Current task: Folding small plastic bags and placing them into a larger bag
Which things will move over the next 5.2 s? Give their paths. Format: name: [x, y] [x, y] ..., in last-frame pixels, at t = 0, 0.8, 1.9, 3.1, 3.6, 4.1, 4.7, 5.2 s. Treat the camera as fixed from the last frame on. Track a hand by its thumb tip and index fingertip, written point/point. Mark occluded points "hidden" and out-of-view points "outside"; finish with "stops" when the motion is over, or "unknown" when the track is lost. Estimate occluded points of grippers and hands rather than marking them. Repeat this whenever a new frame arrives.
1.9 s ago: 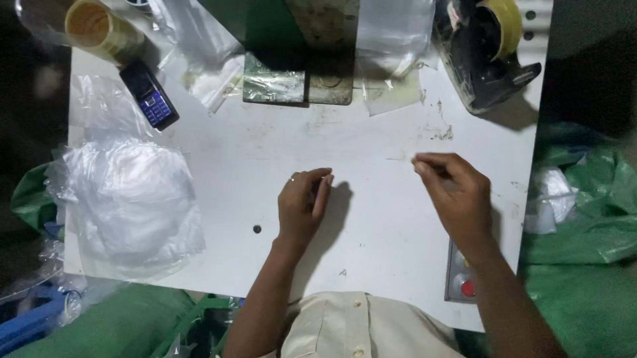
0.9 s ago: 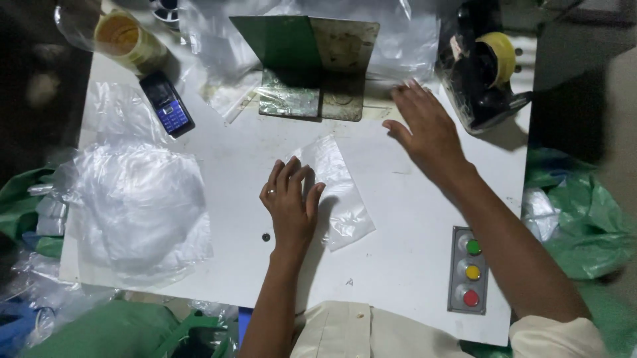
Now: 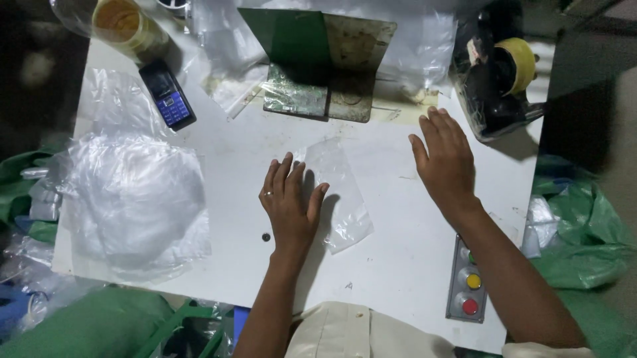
bundle of small plastic bags: [420, 50] [407, 31] [466, 214] [389, 270] [402, 256] [426, 267] [387, 262] [322, 280]
bundle of small plastic bags: [227, 42] outside [315, 186] [327, 197] stops
clear plastic packing bag: hidden hidden hidden hidden hidden hidden [177, 227] [308, 282]
left hand: [326, 186]/[302, 166] [246, 9]/[243, 13] [380, 225]/[375, 205] [367, 282]/[366, 260] [189, 217]/[186, 224] [170, 235]/[172, 239] [183, 242]/[174, 247] [289, 243]/[310, 240]
right hand: [410, 136]/[421, 118] [399, 30]/[407, 22] [496, 253]/[503, 237] [380, 286]/[375, 273] [408, 263]/[395, 242] [414, 267]/[429, 250] [380, 264]/[398, 237] [327, 276]/[328, 258]

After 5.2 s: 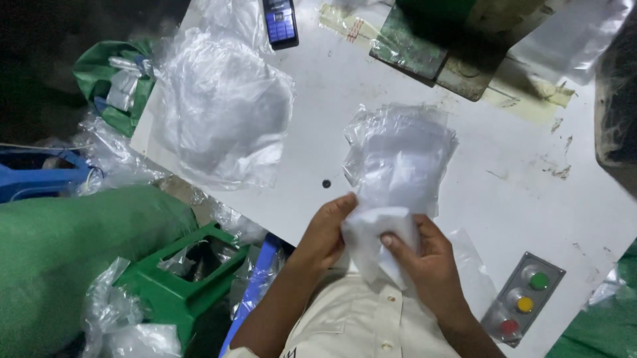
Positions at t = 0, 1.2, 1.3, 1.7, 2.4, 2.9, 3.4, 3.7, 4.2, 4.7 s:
bundle of small plastic bags: [380, 241] [341, 193] [339, 193] [325, 198] [336, 247] [335, 243] [338, 253] [341, 257] [389, 220] [491, 204]
clear plastic packing bag: [360, 239] [341, 193] [339, 193] [325, 198] [336, 247] [335, 243] [338, 253] [341, 257] [389, 220] [491, 204]
left hand: [354, 196]/[372, 200] [326, 213]/[320, 197] [329, 226]/[331, 200] [321, 207]/[314, 181] [327, 240]/[320, 220] [323, 236]/[319, 235] [330, 240]/[323, 230] [330, 236]/[323, 231] [369, 237]/[359, 240] [514, 231]/[512, 230]
right hand: [385, 239]/[389, 223] [363, 204]/[372, 185] [357, 197]/[357, 188] [333, 214]/[321, 191] [338, 241]/[334, 209] [338, 249]/[337, 212] [343, 243]/[344, 229] [339, 232]/[343, 221] outside outside

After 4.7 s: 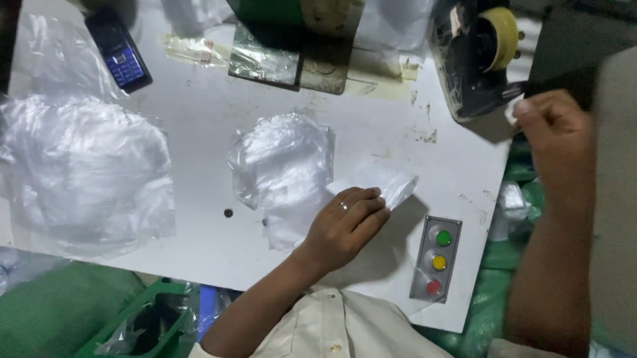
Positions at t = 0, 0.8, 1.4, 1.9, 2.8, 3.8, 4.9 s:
single clear plastic bag: hidden hidden hidden [288, 160] [290, 255] hidden hidden
bundle of small plastic bags: [376, 185] [399, 232] [424, 191] stops
bundle of small plastic bags: [285, 177] [285, 177] [287, 179] [331, 241] [328, 316] [308, 243] [322, 246]
clear plastic packing bag: [376, 185] [399, 232] [424, 191] stops
single clear plastic bag: [383, 264] [383, 264] [383, 264] [461, 203] hidden hidden hidden
left hand: [386, 210]/[383, 210] [393, 221]/[387, 218] [253, 183]/[223, 174] [276, 235]/[287, 215] [288, 313]/[283, 313] [303, 262]/[305, 250] [254, 225]/[237, 220]
right hand: [520, 105]/[521, 122] [402, 212]/[427, 202] [382, 245]/[395, 222] [488, 204]/[501, 203] [324, 285]/[320, 290] [304, 263]/[304, 246] [309, 255]/[308, 221]

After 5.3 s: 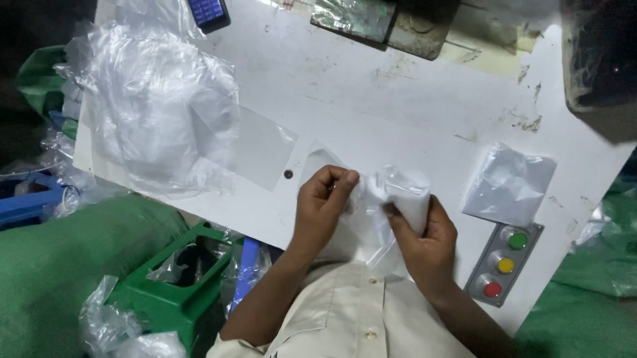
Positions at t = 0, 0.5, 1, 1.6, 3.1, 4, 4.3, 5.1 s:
bundle of small plastic bags: [398, 209] [376, 193] [388, 184] [430, 193] [418, 171] [392, 172] [384, 193] [371, 234]
clear plastic packing bag: [343, 199] [347, 172] [358, 192] [375, 203] [418, 171] [392, 172] [384, 193] [371, 234]
left hand: [356, 174]/[357, 185] [391, 208]/[392, 202] [341, 166]/[353, 169] [370, 183]/[373, 184] [415, 195]/[411, 186] [391, 168]/[390, 157] [386, 191]/[384, 181] [369, 212]/[363, 209]
right hand: [391, 212]/[402, 197] [389, 202]/[396, 177] [413, 206]/[401, 195] [416, 204]/[429, 184] [468, 172]/[449, 161] [367, 238]/[380, 207] [385, 231]/[399, 197] [390, 222]/[391, 206]

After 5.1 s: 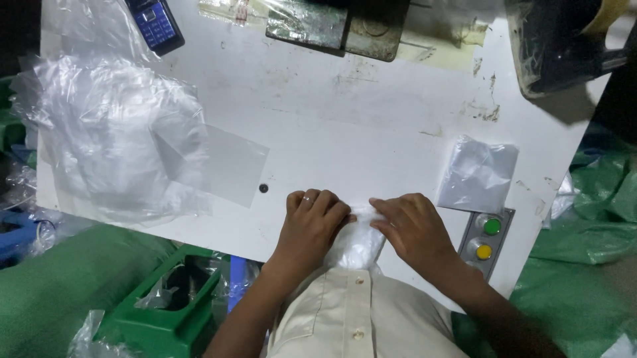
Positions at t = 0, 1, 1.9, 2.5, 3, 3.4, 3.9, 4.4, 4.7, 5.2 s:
bundle of small plastic bags: [356, 237] [354, 191] [393, 187] [446, 215] [480, 164] stops
clear plastic packing bag: [356, 237] [354, 191] [393, 187] [446, 215] [480, 164] stops
bundle of small plastic bags: hidden outside outside outside outside outside [317, 132] [321, 122] stops
bundle of small plastic bags: hidden outside outside outside outside outside [534, 107] [379, 277] [360, 252] [359, 248]
left hand: [351, 217]/[344, 215] [367, 217]/[362, 224] [408, 213]/[401, 228] [434, 206]/[418, 196] outside outside [297, 122]/[293, 91] [355, 255]/[325, 202] [344, 272]/[323, 290] [345, 282]/[339, 289]
right hand: [372, 224]/[371, 208] [607, 30]/[617, 43] [485, 221]/[469, 247] [455, 224]/[459, 205] [534, 6]/[527, 28] outside [537, 139]/[595, 135] [388, 299]/[396, 294] [441, 220]/[450, 208] [504, 210]/[503, 207]

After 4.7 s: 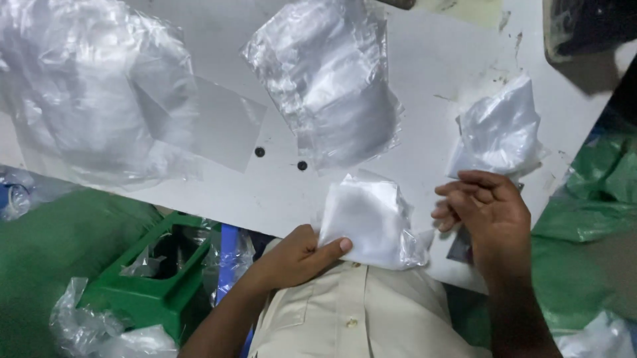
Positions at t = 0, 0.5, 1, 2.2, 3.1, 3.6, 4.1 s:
clear plastic packing bag: [207, 119] [207, 119] [207, 119] [207, 119] [232, 140] [292, 171] [324, 189]
bundle of small plastic bags: [368, 223] [367, 218] [373, 232] [389, 174] [376, 185] [328, 199] [325, 193]
left hand: [347, 243]/[324, 262] [349, 254]/[342, 261] [348, 255]/[315, 280] [287, 158]/[282, 157] [239, 157]/[236, 150] [316, 196]/[296, 192] [313, 175]/[287, 139]
right hand: [454, 192]/[464, 179] [521, 182]/[519, 179] [469, 205]/[463, 201] [377, 189]/[380, 163] [372, 189]/[379, 168] [329, 209]/[333, 191] [346, 209]/[353, 187]

